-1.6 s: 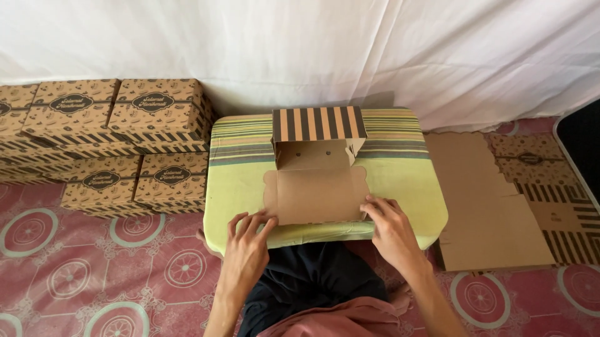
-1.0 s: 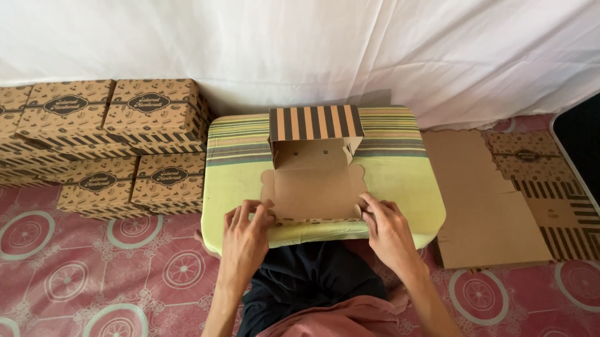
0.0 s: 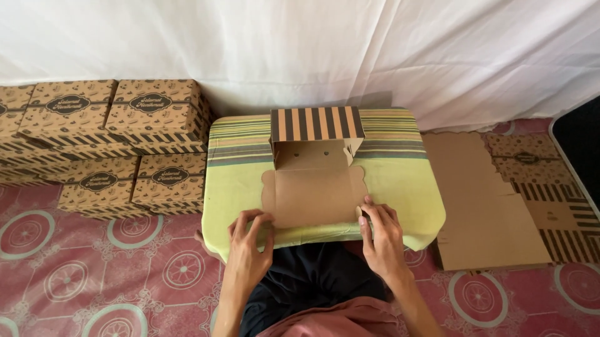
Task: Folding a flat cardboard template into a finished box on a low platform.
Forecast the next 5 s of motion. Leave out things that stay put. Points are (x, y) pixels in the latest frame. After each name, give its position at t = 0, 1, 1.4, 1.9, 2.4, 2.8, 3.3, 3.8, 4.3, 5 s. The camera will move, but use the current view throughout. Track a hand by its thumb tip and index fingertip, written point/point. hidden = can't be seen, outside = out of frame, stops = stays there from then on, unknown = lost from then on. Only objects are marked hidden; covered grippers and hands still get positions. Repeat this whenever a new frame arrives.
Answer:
left hand: (270, 231)/(274, 221) (280, 225)/(288, 209) (272, 222)/(283, 208) (268, 215)/(276, 199) (271, 215)/(268, 196) (273, 215)/(269, 197) (270, 216)/(267, 195) (270, 215)/(267, 197) (273, 218)/(273, 217) (277, 219)/(280, 224)
right hand: (362, 218)/(360, 208) (351, 225)/(336, 211) (284, 227)/(279, 218) (276, 223)/(273, 213) (273, 223)/(268, 210) (275, 222)/(270, 211) (278, 223)/(270, 214) (278, 215)/(272, 214) (278, 216)/(271, 211) (287, 213)/(284, 219)

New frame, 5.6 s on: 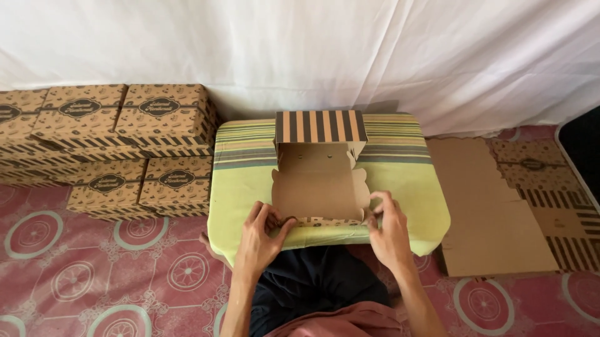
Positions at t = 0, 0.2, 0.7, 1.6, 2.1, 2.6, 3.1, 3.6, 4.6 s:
left hand: (295, 219)/(280, 224) (293, 218)/(279, 221) (351, 223)/(344, 219) (355, 217)/(352, 216) (356, 216)/(356, 204) (355, 213)/(356, 202) (356, 214)/(355, 204) (357, 215)/(357, 203) (353, 213)/(356, 194)
right hand: (372, 218)/(369, 200) (363, 214)/(365, 198) (361, 223)/(358, 217) (361, 225)/(356, 212) (362, 227)/(357, 213) (363, 226)/(358, 213) (361, 224)/(359, 213) (362, 221)/(361, 210) (360, 218)/(357, 205)

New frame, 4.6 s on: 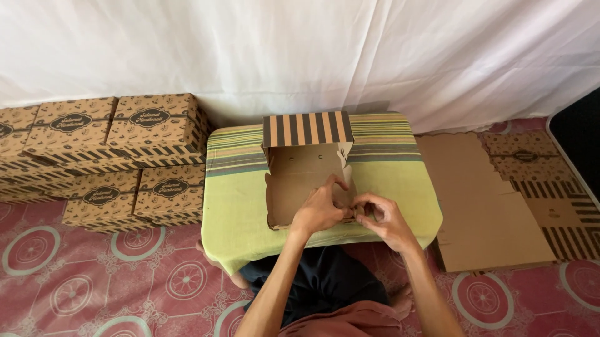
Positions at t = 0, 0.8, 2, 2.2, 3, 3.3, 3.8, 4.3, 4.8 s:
brown patterned cardboard box with striped sides: (307, 169) (309, 170) (309, 169) (307, 168) (309, 171) (308, 170) (317, 152) (331, 143) (319, 150)
left hand: (345, 212)/(347, 193) (347, 212)/(348, 189) (340, 211)/(343, 197) (315, 214)/(318, 197) (278, 216)/(269, 234) (277, 216)/(273, 232) (318, 223)/(333, 214) (237, 182)/(234, 167) (271, 194)/(275, 175)
right hand: (353, 217)/(349, 204) (353, 217)/(349, 208) (349, 213)/(349, 214) (350, 214)/(349, 221) (350, 213)/(346, 209) (351, 208)/(348, 205) (327, 237)/(323, 203) (403, 160)/(407, 108) (361, 104)/(359, 66)

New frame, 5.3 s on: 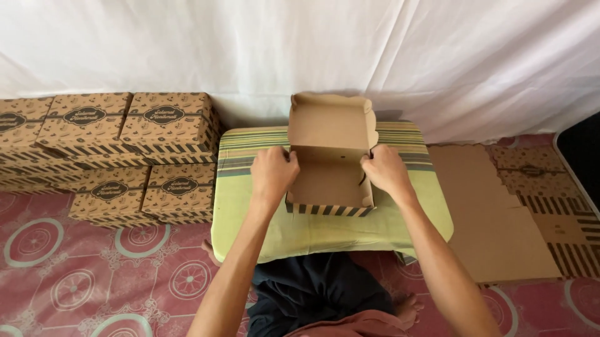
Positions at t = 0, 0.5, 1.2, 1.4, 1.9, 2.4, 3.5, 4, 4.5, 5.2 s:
brown patterned cardboard box with striped sides: (330, 159) (329, 158) (330, 161) (330, 160) (331, 155) (332, 179) (329, 182) (329, 182) (330, 181) (334, 182)
left hand: (289, 154)/(285, 172) (285, 161)/(283, 160) (291, 199)/(279, 164) (300, 157)/(281, 140) (281, 136)/(281, 120) (276, 164)/(294, 146) (298, 197)/(293, 180) (331, 160)/(315, 139) (318, 166)/(311, 145) (342, 213)/(294, 193)
right hand: (364, 162)/(370, 170) (360, 168)/(371, 169) (367, 208)/(375, 164) (365, 150)/(380, 139) (382, 137)/(378, 115) (381, 163)/(373, 142) (368, 200)/(372, 178) (342, 175)/(345, 148) (340, 173)/(361, 142) (369, 185)/(371, 155)

